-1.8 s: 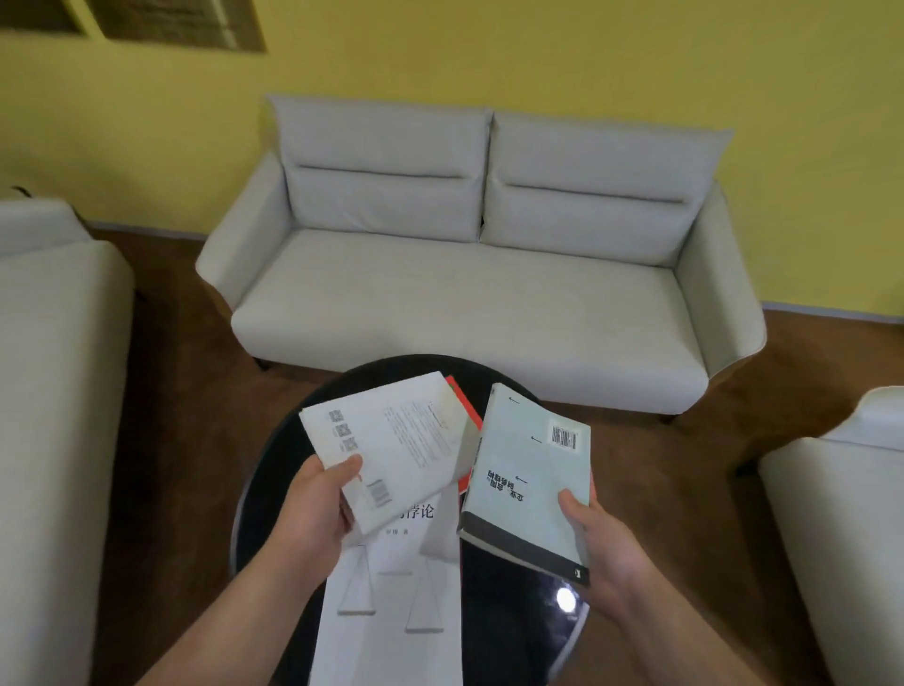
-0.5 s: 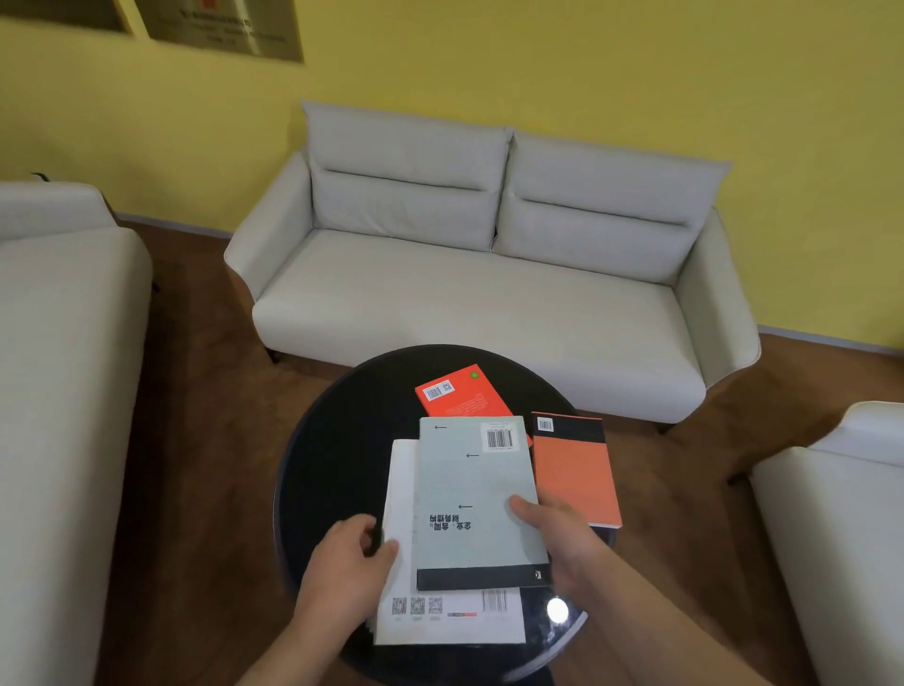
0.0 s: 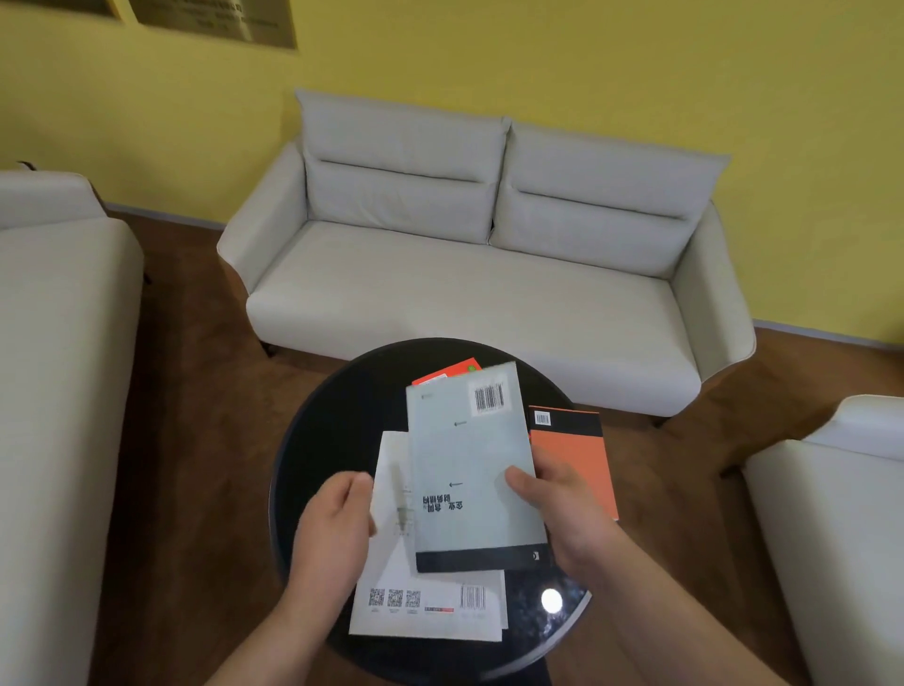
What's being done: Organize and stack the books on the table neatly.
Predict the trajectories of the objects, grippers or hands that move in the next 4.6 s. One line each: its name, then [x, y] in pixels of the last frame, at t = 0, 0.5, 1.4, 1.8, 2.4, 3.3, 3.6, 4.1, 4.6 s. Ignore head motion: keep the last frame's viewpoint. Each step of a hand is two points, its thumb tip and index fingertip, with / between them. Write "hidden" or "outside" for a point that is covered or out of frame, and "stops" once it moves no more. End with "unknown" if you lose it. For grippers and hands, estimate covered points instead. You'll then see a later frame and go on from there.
light blue book: [473, 471] [442, 533] [436, 530] [433, 538] [420, 528] stops
red book: [449, 372] [449, 372] [449, 372] [449, 372] [449, 372] [466, 423] [473, 416] [503, 350] [422, 446]
orange book with black band: [573, 460] [573, 460] [573, 460] [573, 460] [573, 460] [563, 471] [572, 469] [593, 464] [584, 505]
left hand: [366, 473]/[379, 480] [407, 511]/[415, 448] [419, 524]/[421, 473] [435, 513]/[411, 465] [465, 394]/[453, 370] [469, 410]/[431, 373] [469, 392]/[443, 377] [478, 329]/[485, 326] [414, 491]/[404, 457]
right hand: [505, 470]/[493, 455] [499, 506]/[479, 480] [473, 521]/[476, 481] [480, 529]/[486, 481] [560, 483]/[549, 471] [591, 474]/[596, 466] [606, 475]/[605, 469] [620, 463]/[614, 450] [618, 506]/[616, 490]

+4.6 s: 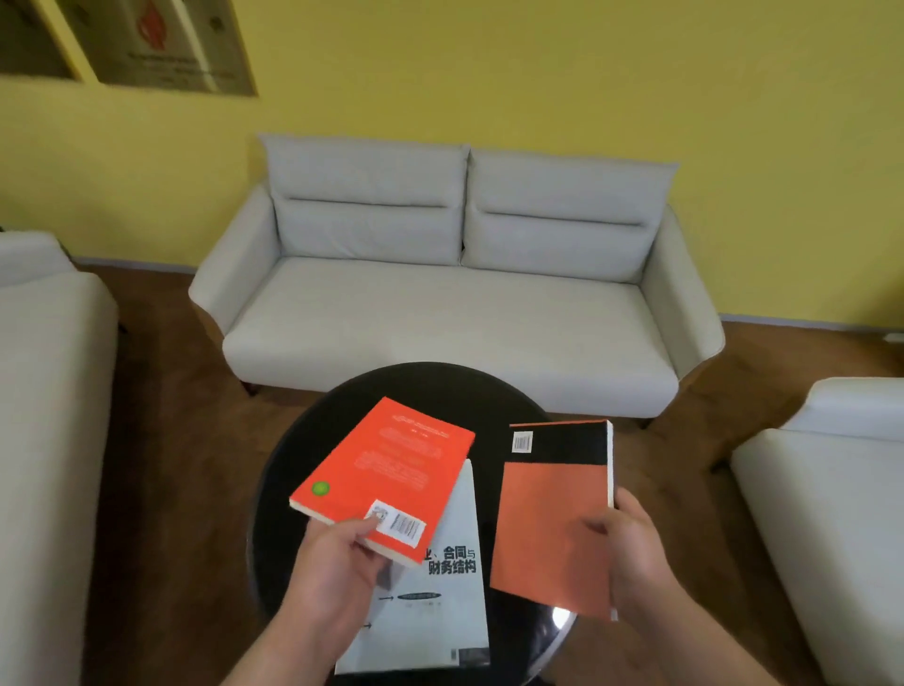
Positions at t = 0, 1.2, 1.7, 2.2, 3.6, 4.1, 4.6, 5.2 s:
red book: [386, 474] [399, 562] [399, 562] [399, 562] [355, 500] [356, 507] [383, 536] [392, 546]
orange book with black band: [554, 516] [598, 616] [558, 638] [454, 562] [417, 553] [423, 553] [460, 557] [465, 561]
left hand: [380, 520]/[369, 487] [433, 598]/[496, 642] outside/[499, 615] [404, 583]/[405, 593] [377, 517]/[375, 516] [378, 525]/[385, 525] [412, 544]/[403, 536] [421, 548]/[423, 557]
right hand: [584, 514]/[582, 497] [630, 634]/[626, 594] [609, 599]/[612, 527] [500, 557]/[492, 523] [459, 522]/[447, 529] [460, 517]/[444, 536] [489, 525]/[452, 534] [492, 515]/[471, 546]

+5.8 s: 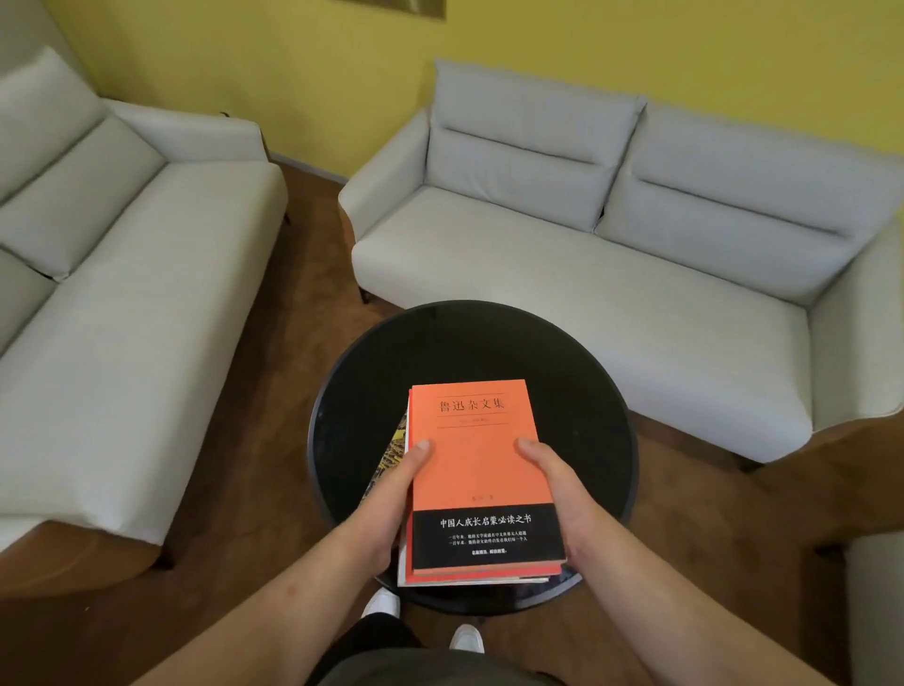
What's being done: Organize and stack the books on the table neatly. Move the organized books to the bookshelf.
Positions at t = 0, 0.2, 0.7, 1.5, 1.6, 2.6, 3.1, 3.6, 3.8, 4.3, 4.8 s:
red book: [411, 488] [381, 431] [100, 519] outside outside outside outside outside outside outside hidden
orange book with black band: [480, 477] [461, 474] [230, 512] outside outside outside outside outside outside outside outside
left hand: [432, 441]/[452, 465] [407, 437]/[436, 451] [186, 526]/[196, 522] outside outside outside outside outside outside outside outside
right hand: [515, 438]/[492, 459] [497, 434]/[482, 443] [236, 452]/[254, 459] outside outside outside outside outside outside outside outside

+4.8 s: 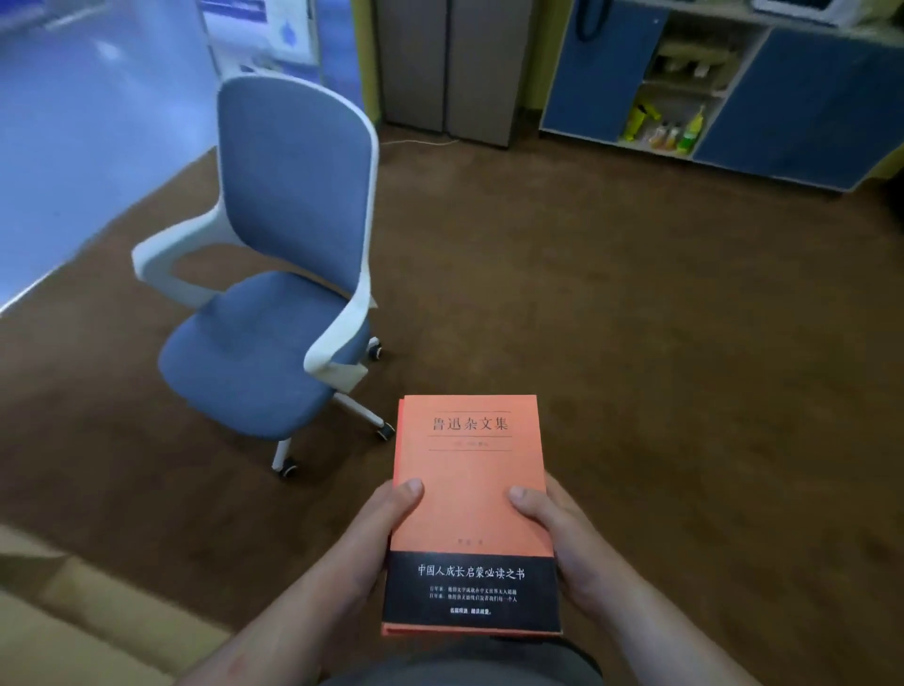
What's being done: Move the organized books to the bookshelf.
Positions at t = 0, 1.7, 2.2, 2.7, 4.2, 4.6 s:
red book: [400, 453] hidden hidden hidden outside outside
orange book with black band: [472, 509] outside outside outside outside outside
right hand: [507, 502]/[494, 467] outside unknown

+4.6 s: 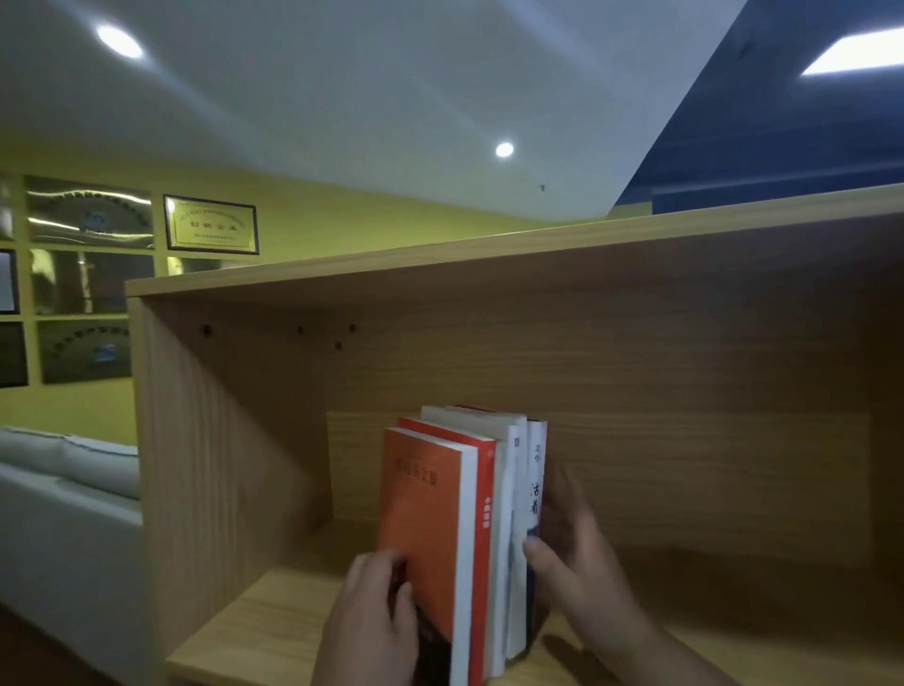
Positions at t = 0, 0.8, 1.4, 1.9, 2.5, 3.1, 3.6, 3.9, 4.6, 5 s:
white book with QR codes: [511, 537] [366, 523] [322, 508] [327, 503] [315, 495] [322, 486] [329, 495] [327, 494] stops
light blue book: hidden [350, 531] [309, 514] [315, 509] [301, 503] [310, 488] [317, 502] [315, 497] [316, 486] [315, 495]
red book: [483, 545] [333, 519] [289, 510] [295, 510] [279, 504] [290, 486] [298, 499] [295, 495] [299, 485] [296, 495]
orange book with black band: [424, 552] [318, 515] [274, 507] [283, 513] [269, 507] [280, 482] [282, 489] [282, 482] [289, 478] [287, 497]
bunch of white, blue and red books: [534, 523] [406, 518] [359, 498] [361, 492] [350, 483] stops
left hand: [409, 590]/[413, 551] [359, 559]/[333, 503] [295, 552]/[236, 488] [171, 514]/[171, 536] [183, 530]/[179, 525] [285, 542]/[257, 518] [281, 522]/[289, 498] [305, 520]/[292, 493] [325, 531]/[307, 499] [292, 596]/[295, 566]
right hand: [508, 538]/[537, 461] [389, 576]/[402, 495] [351, 551]/[382, 481] [306, 570]/[359, 482] [286, 546]/[364, 467] [310, 554]/[361, 465] [319, 519]/[369, 452] [329, 506]/[378, 455] [316, 520]/[369, 455] [325, 554]/[356, 485]

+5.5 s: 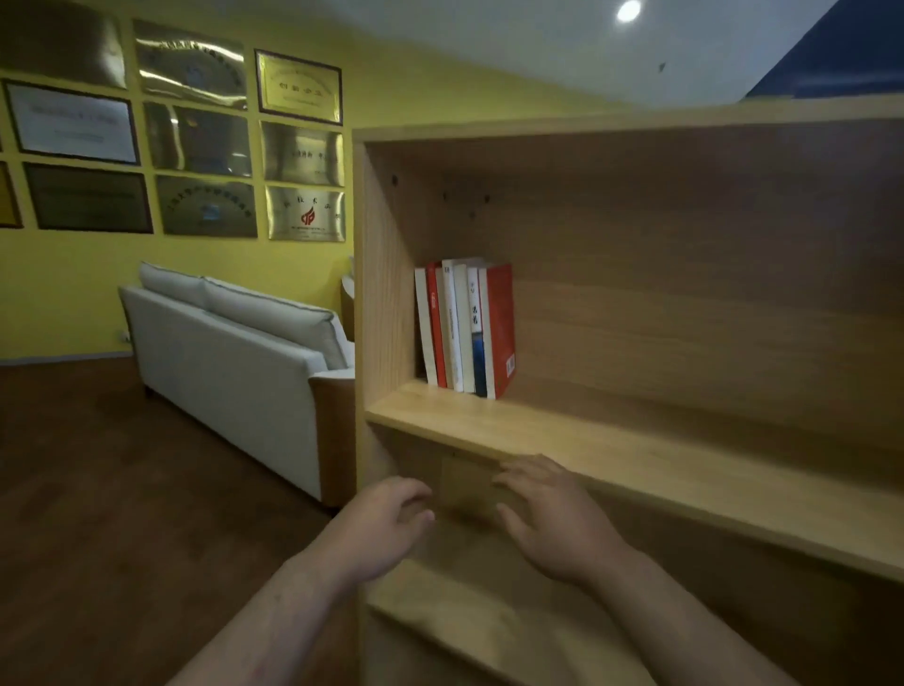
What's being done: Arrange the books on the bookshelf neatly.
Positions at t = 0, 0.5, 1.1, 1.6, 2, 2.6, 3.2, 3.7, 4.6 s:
left hand: [435, 505]/[439, 483] outside outside outside [1, 496]/[6, 514] [94, 405]/[95, 421] [218, 359]/[224, 371] [343, 337]/[346, 347] [436, 321]/[435, 329]
right hand: [495, 499]/[487, 471] outside outside [253, 537]/[254, 551] [221, 461]/[228, 473] [259, 421]/[263, 430] [284, 397]/[291, 410] [393, 380]/[396, 393] [493, 337]/[496, 346]

